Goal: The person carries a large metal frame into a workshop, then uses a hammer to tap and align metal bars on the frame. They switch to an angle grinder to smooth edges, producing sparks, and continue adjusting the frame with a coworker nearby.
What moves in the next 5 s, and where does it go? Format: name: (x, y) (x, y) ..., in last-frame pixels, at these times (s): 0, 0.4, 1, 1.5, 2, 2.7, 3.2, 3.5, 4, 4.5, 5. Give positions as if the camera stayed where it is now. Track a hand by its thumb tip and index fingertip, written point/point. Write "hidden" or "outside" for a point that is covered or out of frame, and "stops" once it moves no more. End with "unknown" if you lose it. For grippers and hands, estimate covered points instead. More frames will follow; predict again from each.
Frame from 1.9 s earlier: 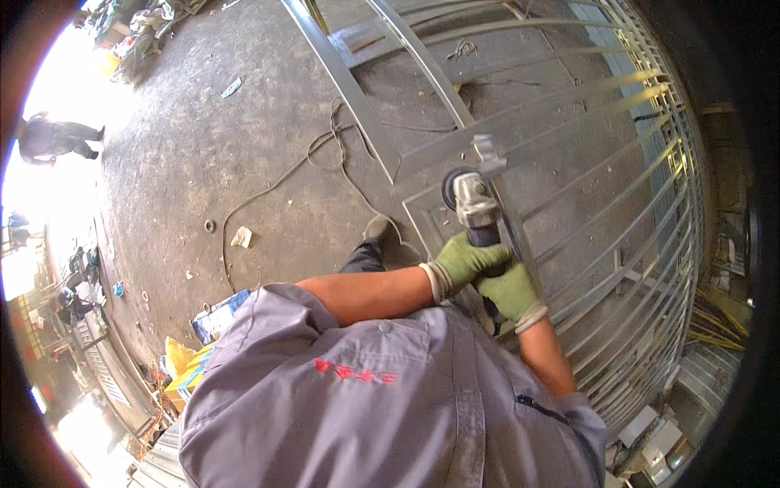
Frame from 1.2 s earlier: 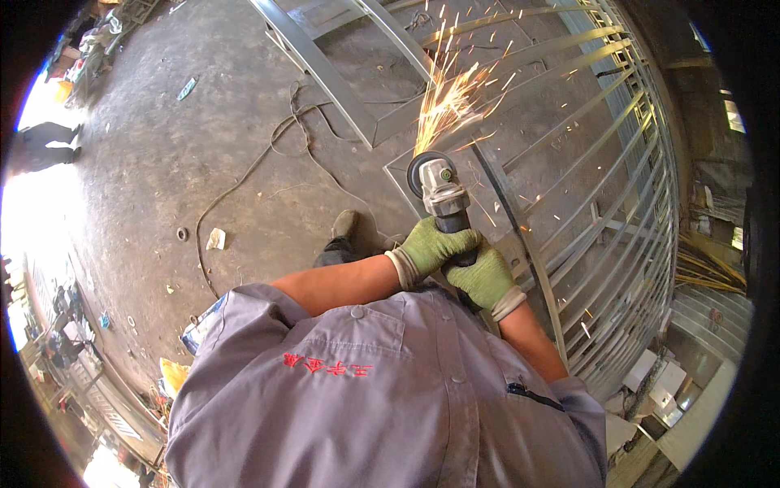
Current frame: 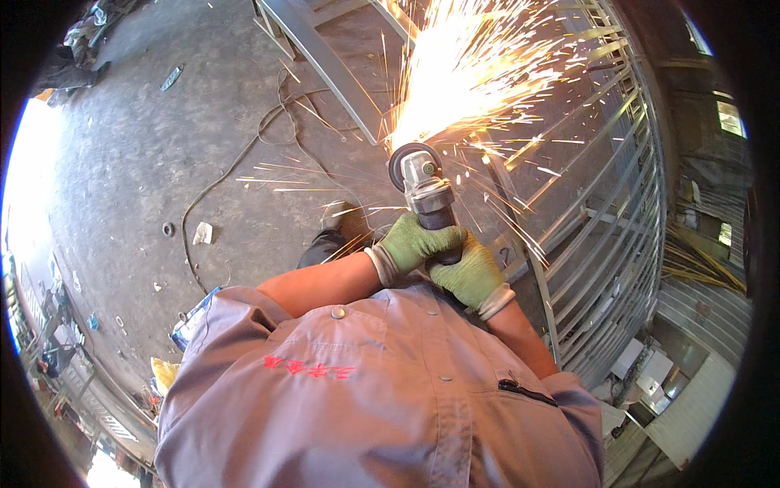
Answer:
angle grinder: (428, 194) (419, 194) (431, 193) (426, 197) (424, 193) (444, 199) (450, 197) (455, 195) (426, 192) (463, 255) (424, 283)
left hand: (464, 234)/(461, 234) (462, 235)/(458, 234) (463, 236)/(460, 235) (455, 239)/(453, 236) (452, 239)/(449, 234) (473, 245)/(469, 241) (467, 246)/(467, 240) (473, 246)/(473, 234) (466, 240)/(465, 234) (491, 314)/(479, 297) (493, 325)/(483, 305)
right hand: (425, 263)/(442, 238) (424, 265)/(443, 239) (424, 264)/(445, 239) (419, 267)/(438, 242) (410, 263)/(433, 237) (428, 265)/(450, 247) (426, 265)/(451, 248) (425, 261)/(450, 243) (420, 265)/(445, 242) (443, 337)/(460, 307) (436, 349)/(451, 312)

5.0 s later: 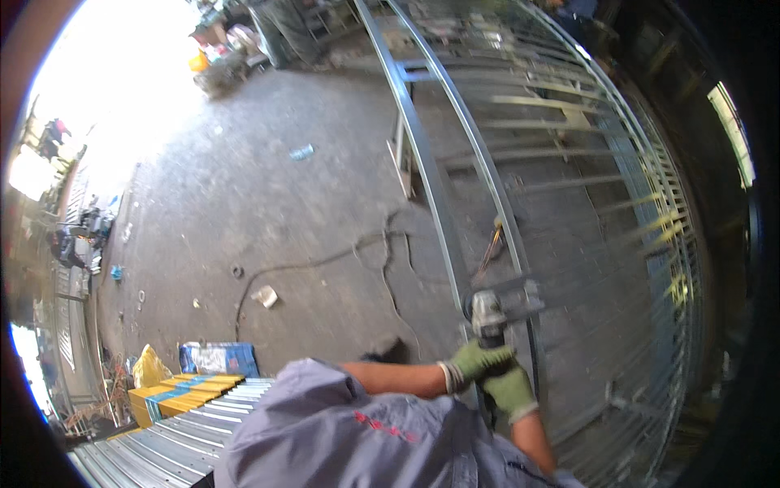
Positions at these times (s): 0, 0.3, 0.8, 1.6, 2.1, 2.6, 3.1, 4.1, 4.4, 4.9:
angle grinder: (487, 321) (496, 274) (499, 251) (488, 257) (484, 263) (486, 256) (479, 252) (556, 322) (571, 351) (568, 427)
left hand: (520, 341)/(514, 341) (518, 295)/(514, 299) (515, 269)/(514, 273) (508, 275)/(506, 280) (507, 281)/(506, 284) (509, 274)/(505, 279) (499, 272)/(496, 277) (550, 344)/(549, 339) (554, 370)/(558, 364) (520, 414)/(522, 411)
right hand: (481, 367)/(493, 352) (496, 321)/(505, 305) (494, 295)/(503, 284) (487, 300)/(492, 287) (487, 304)/(493, 293) (488, 300)/(494, 286) (477, 293)/(487, 287) (516, 348)/(522, 345) (544, 363)/(548, 361) (563, 422)/(560, 421)

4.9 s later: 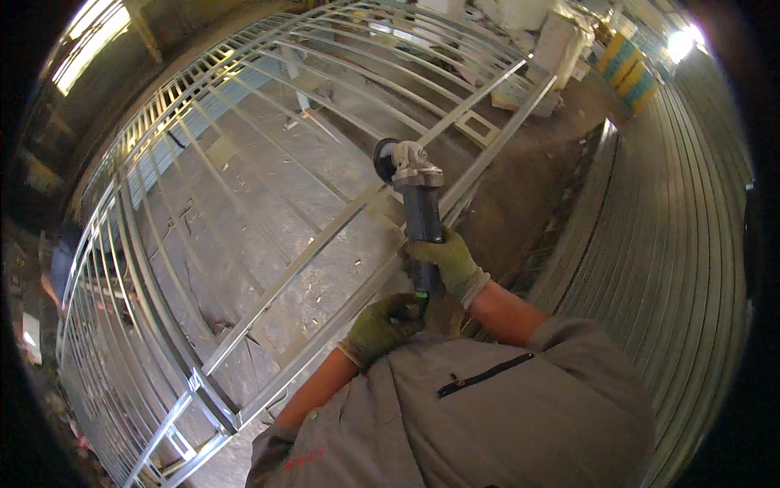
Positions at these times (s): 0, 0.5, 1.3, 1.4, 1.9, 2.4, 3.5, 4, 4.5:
angle grinder: (418, 193) (545, 178) (617, 181) (612, 172) (615, 125) (600, 83) (512, 21) (506, 26) (505, 46)
left hand: (418, 324)/(415, 303) (411, 289)/(411, 270) (492, 211)/(493, 201) (506, 197)/(507, 191) (562, 132)/(564, 130) (576, 102)/(578, 100) (546, 76)/(534, 69) (538, 51)/(528, 49) (514, 35)/(511, 39)
right hand: (409, 247)/(410, 235) (528, 219)/(522, 210) (610, 198)/(601, 196) (605, 189)/(596, 189) (614, 140)/(605, 141) (603, 96)/(596, 98) (527, 31)/(521, 34) (521, 32)/(516, 36) (520, 47)/(513, 49)

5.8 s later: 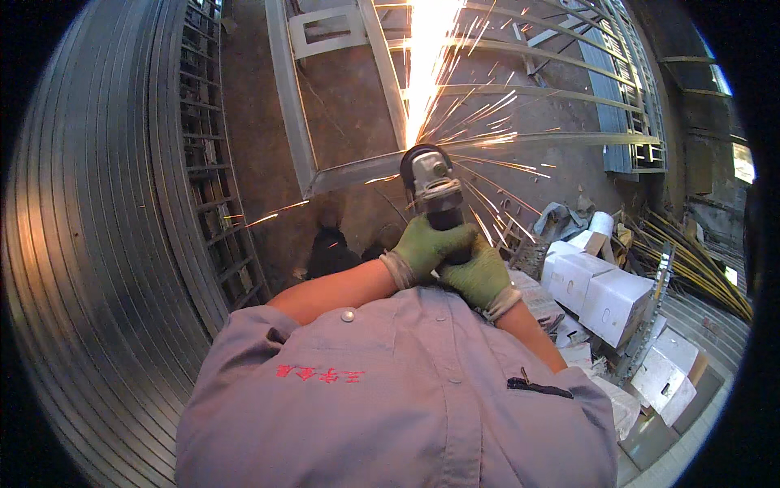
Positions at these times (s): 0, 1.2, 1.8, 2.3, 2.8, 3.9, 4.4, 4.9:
angle grinder: (436, 190) (382, 180) (383, 187) (384, 188) (386, 192) (389, 190) (400, 178) (388, 188)
left hand: (483, 227)/(479, 226) (427, 210)/(426, 204) (434, 212)/(427, 197) (435, 217)/(428, 204) (437, 222)/(428, 208) (439, 220)/(433, 210) (447, 223)/(439, 202) (439, 217)/(434, 202)
right hand: (442, 263)/(454, 238) (408, 255)/(412, 223) (411, 262)/(419, 225) (414, 264)/(421, 227) (418, 267)/(425, 239) (418, 263)/(426, 231) (418, 262)/(429, 225) (415, 268)/(428, 227)

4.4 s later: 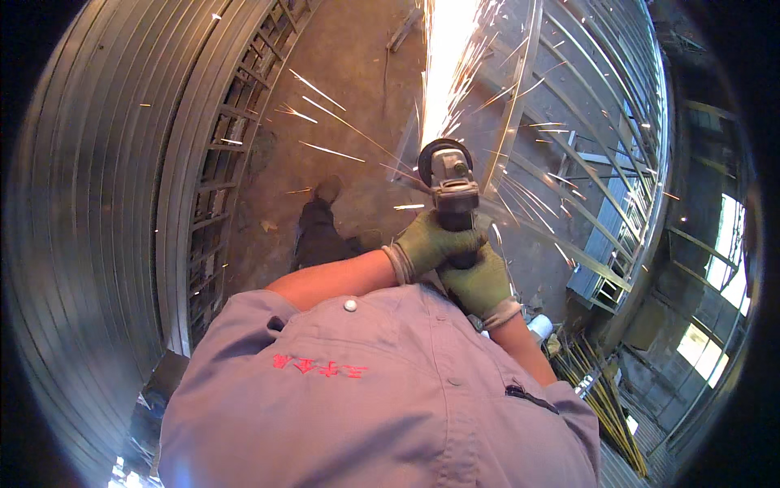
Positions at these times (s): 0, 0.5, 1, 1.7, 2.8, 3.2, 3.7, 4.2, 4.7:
angle grinder: (453, 189) (439, 192) (443, 194) (431, 199) (440, 197) (462, 188) (436, 185) (477, 188) (557, 208)
left hand: (477, 247)/(474, 227) (475, 239)/(470, 225) (476, 240)/(471, 229) (467, 249)/(464, 235) (473, 247)/(470, 233) (483, 243)/(483, 228) (475, 232)/(473, 226) (497, 241)/(495, 235) (499, 299)/(515, 249)
right hand: (429, 268)/(448, 242) (424, 272)/(447, 243) (431, 270)/(448, 244) (425, 277)/(442, 250) (432, 277)/(447, 252) (438, 264)/(451, 239) (432, 263)/(445, 237) (452, 260)/(463, 239) (518, 251)/(515, 242)

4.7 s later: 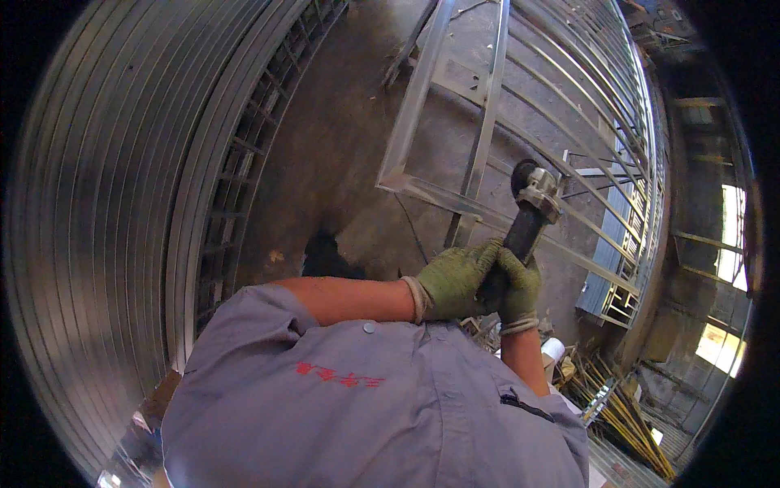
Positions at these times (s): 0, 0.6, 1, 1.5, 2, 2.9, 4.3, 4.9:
angle grinder: (535, 204) (457, 190) (424, 214) (416, 216) (465, 230) (452, 324) hidden hidden
left hand: (488, 300)/(499, 248) (458, 273)/(457, 237) (456, 266)/(452, 259) (451, 267)/(452, 265) (482, 291)/(474, 282) (417, 295)/(417, 280) (302, 225)/(304, 213) (299, 234)/(301, 226)
right hand: (502, 250)/(500, 244) (443, 254)/(446, 237) (427, 279)/(429, 256) (420, 290)/(424, 265) (447, 299)/(448, 282) (473, 317)/(464, 310) (442, 316)/(433, 314) (436, 315)/(432, 314)

